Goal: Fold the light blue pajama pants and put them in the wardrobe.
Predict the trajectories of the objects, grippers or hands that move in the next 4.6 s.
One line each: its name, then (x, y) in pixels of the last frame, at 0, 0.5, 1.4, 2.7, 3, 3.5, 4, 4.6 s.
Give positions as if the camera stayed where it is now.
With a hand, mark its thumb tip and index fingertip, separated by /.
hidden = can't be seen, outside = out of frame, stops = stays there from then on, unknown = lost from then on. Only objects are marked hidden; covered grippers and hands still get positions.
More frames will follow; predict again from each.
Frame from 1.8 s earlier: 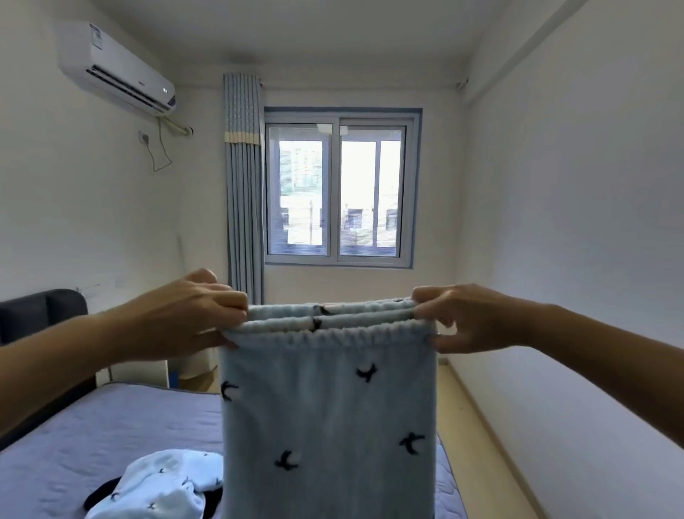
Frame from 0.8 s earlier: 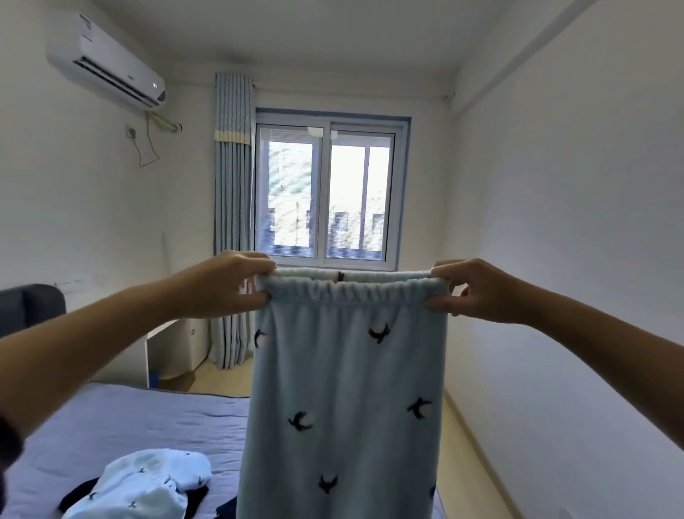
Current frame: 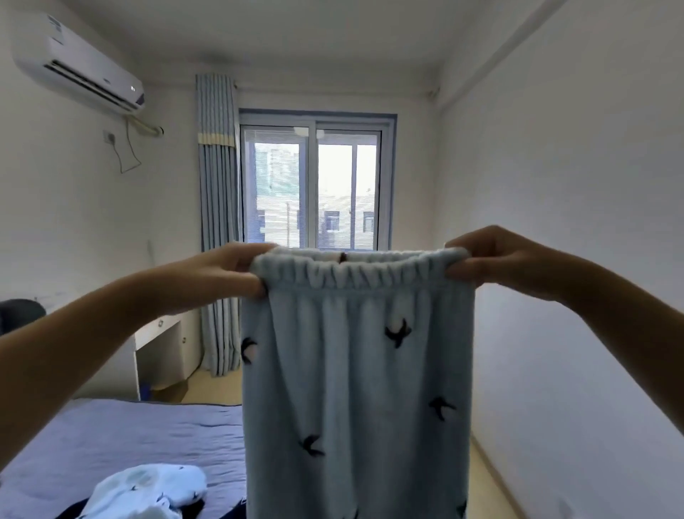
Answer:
light blue pajama pants: (357, 391) (381, 361) (409, 311) (420, 349) outside outside outside outside
left hand: (270, 301)/(293, 281) (337, 281)/(334, 284) (368, 180)/(359, 172) (365, 319)/(363, 317) outside outside outside outside
right hand: (447, 271)/(462, 288) (416, 287)/(429, 294) (480, 178)/(480, 186) (478, 337)/(472, 326) outside outside outside outside

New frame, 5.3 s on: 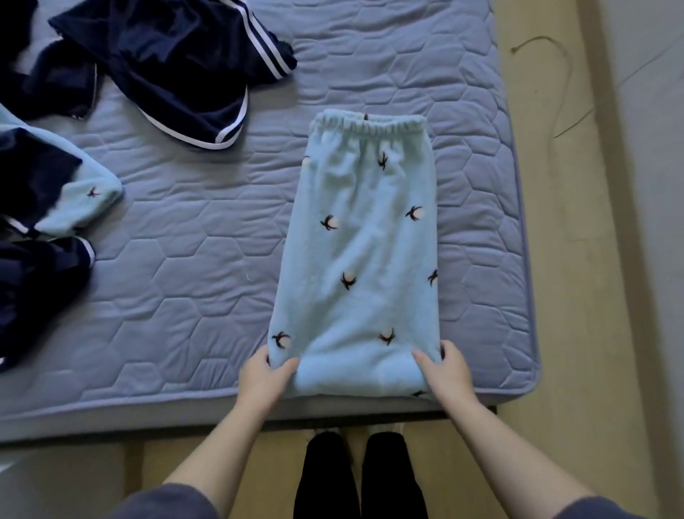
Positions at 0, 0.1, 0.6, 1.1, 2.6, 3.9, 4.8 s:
light blue pajama pants: (361, 262) (360, 261) (363, 259) (361, 263) (367, 349) (363, 243) hidden
left hand: (304, 360)/(291, 353) (298, 360)/(292, 350) (313, 351)/(310, 334) (310, 369)/(306, 351) (303, 460)/(287, 450) (334, 214)/(300, 180) unknown
right hand: (416, 351)/(428, 345) (423, 352)/(431, 338) (406, 363)/(410, 346) (420, 371)/(418, 360) (444, 466)/(442, 465) (396, 230)/(432, 212) unknown

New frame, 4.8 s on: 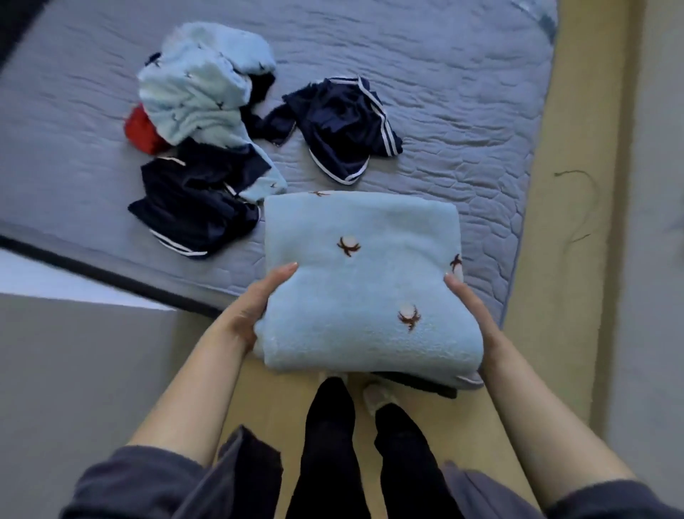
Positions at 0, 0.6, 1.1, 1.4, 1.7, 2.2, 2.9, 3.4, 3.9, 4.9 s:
light blue pajama pants: (368, 280) outside hidden hidden hidden hidden hidden hidden hidden hidden
left hand: (297, 268)/(316, 271) outside unknown
right hand: (445, 278)/(417, 281) outside unknown

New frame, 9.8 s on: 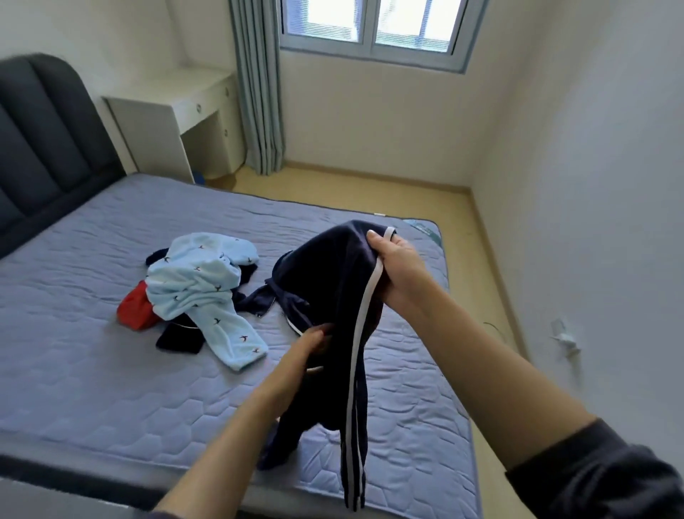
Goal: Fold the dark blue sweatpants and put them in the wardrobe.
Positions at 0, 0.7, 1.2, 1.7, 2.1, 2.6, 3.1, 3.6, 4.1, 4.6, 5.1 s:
dark blue white-striped sweatpants: (337, 337) (336, 310) (360, 319) (342, 325) (359, 334) (344, 348) (339, 340) (328, 330) (348, 350) (363, 290) (385, 181)
left hand: (328, 336)/(337, 335) (331, 192)/(345, 200) (349, 292)/(349, 293) (345, 221)/(362, 221) (307, 240)/(326, 251) (336, 289)/(348, 248) (330, 248)/(328, 267) (301, 223)/(312, 222) (295, 280)/(315, 265) (282, 218)/(286, 212) (283, 15)/(274, 11)
right hand: (365, 235)/(355, 234) (357, 272)/(342, 276) (372, 236)/(366, 237) (376, 270)/(372, 260) (379, 264)/(375, 274) (358, 260)/(363, 274) (363, 289)/(374, 259) (382, 320)/(368, 298) (427, 326)/(440, 327) (468, 233)/(487, 230) (544, 57)/(545, 66)

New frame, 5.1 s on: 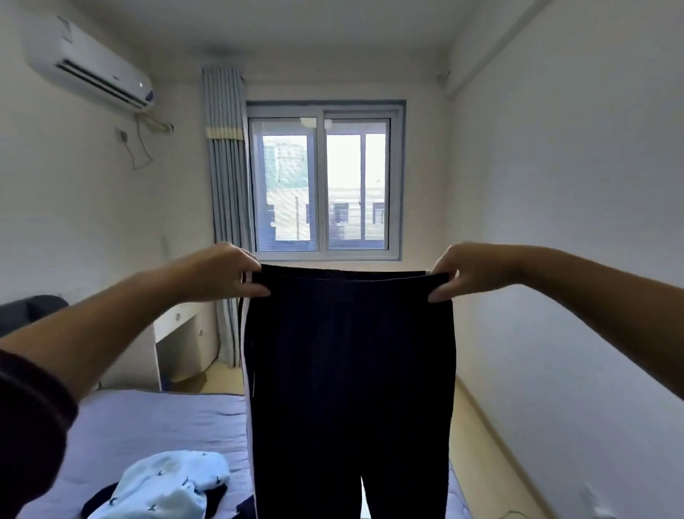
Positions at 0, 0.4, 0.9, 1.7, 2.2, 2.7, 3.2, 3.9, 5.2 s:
dark blue white-striped sweatpants: (349, 391) (350, 368) (355, 374) outside outside (383, 499) (362, 444) (326, 397) (372, 350)
left hand: (266, 293)/(259, 288) (262, 244)/(260, 242) (266, 252)/(265, 248) (363, 420)/(365, 417) (374, 427)/(352, 407) (336, 443)/(332, 415) (326, 373)/(318, 356) (323, 295)/(311, 284) (332, 236)/(334, 229)
right hand: (429, 296)/(432, 299) (426, 252)/(441, 253) (419, 262)/(415, 260) (380, 415)/(374, 417) (379, 450)/(374, 435) (401, 423)/(383, 408) (402, 368)/(387, 356) (387, 340)/(381, 343) (423, 237)/(422, 239)

